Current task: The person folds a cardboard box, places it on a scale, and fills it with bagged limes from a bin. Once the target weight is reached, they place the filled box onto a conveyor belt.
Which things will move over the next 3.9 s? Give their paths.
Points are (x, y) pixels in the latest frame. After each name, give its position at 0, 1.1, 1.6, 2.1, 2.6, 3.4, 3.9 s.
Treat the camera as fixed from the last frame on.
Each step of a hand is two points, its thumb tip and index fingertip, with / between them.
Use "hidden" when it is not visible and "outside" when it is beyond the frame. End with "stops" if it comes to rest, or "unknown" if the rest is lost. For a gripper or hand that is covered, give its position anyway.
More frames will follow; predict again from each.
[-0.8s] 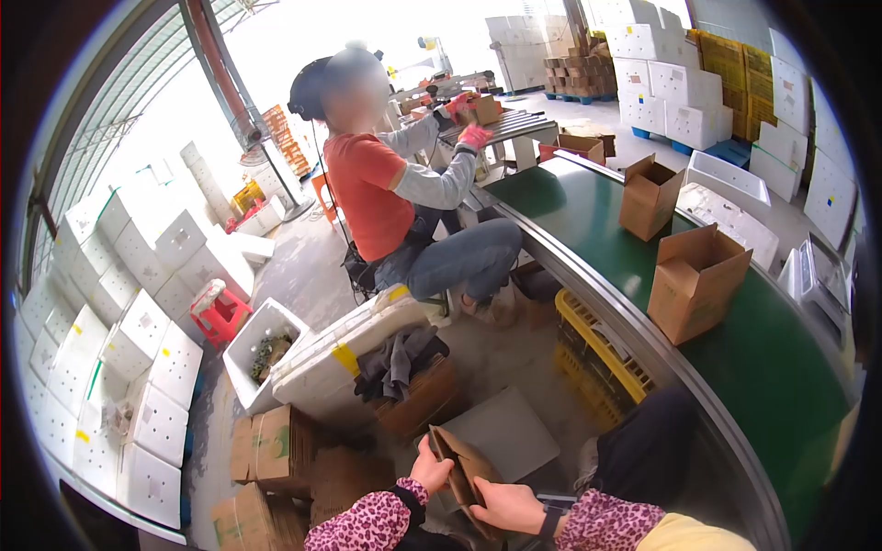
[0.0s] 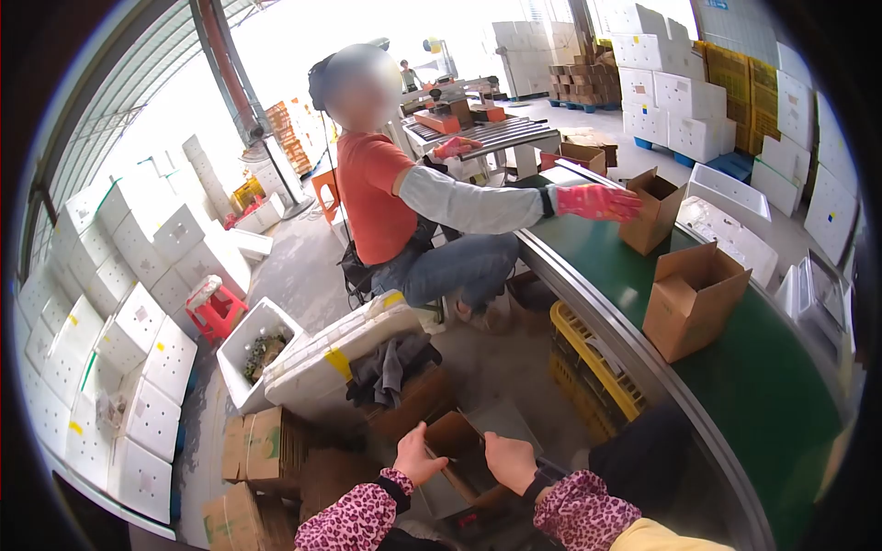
small brown cardboard box: (466, 457) (474, 457) (475, 455) (469, 433) (471, 453) (470, 466) (470, 466)
left hand: (444, 459)/(413, 420) (445, 463)/(425, 430) (467, 453)/(427, 427) (446, 460)/(422, 450) (454, 483)/(457, 463) (269, 484)/(257, 463) outside
right hand: (493, 446)/(494, 444) (463, 450)/(458, 437) (474, 463)/(494, 420) (485, 452)/(514, 412) (458, 510)/(458, 511) (488, 458)/(498, 429) (495, 461)/(503, 429)

